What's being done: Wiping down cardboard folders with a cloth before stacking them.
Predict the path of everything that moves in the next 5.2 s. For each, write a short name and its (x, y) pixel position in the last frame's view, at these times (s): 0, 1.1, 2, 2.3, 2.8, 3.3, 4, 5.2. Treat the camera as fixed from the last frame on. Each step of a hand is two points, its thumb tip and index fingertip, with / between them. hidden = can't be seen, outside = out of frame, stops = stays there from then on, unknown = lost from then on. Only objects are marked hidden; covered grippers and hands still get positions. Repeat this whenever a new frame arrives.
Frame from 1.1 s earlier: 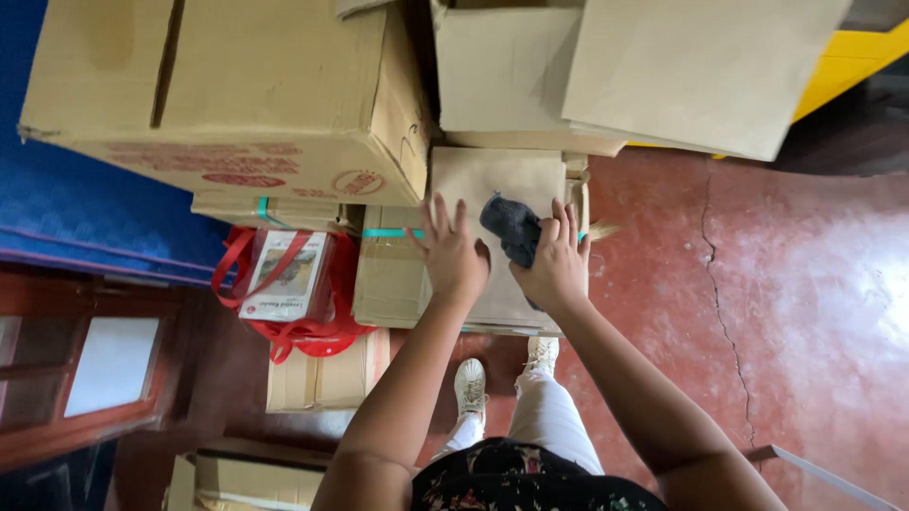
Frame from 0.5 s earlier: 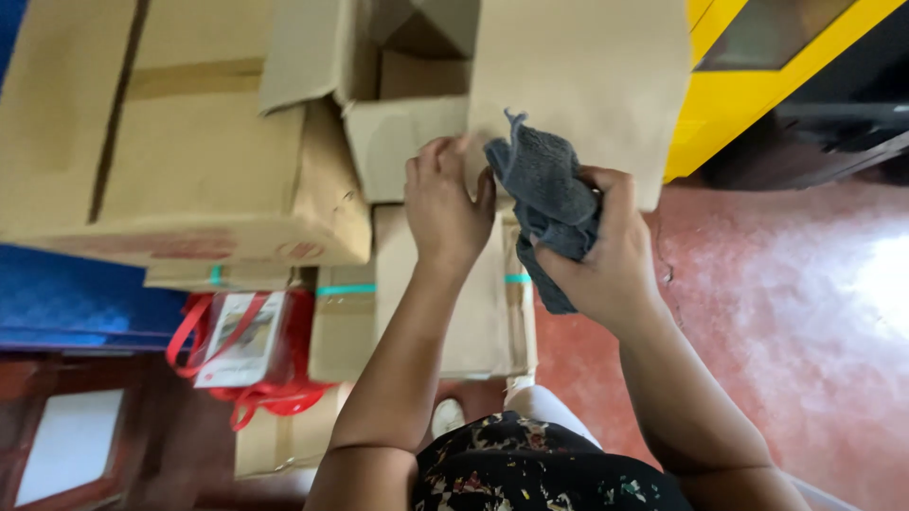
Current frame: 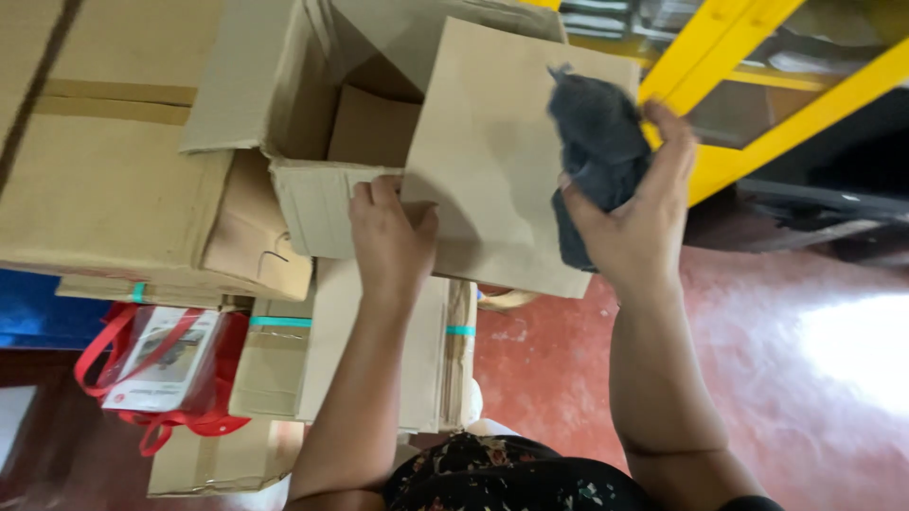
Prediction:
dark gray cloth: (596, 153) (637, 54) (462, 162) (674, 172) (752, 203) (675, 205) (585, 89) (603, 173)
brown cardboard folder: (511, 156) (519, 144) (526, 127) (540, 131) (662, 136) (542, 134) (527, 163) (514, 150)
left hand: (430, 212)/(393, 181) (400, 181)/(393, 156) (415, 181)/(411, 150) (457, 164)/(445, 130) (572, 172)/(588, 120) (438, 174)/(445, 153) (432, 198)/(445, 195) (434, 187)/(447, 165)
right hand: (572, 183)/(653, 104) (637, 38)/(661, 18) (469, 220)/(471, 166) (668, 169)/(730, 130) (747, 158)/(832, 126) (666, 200)/(686, 181) (617, 132)/(604, 77) (604, 210)/(642, 159)

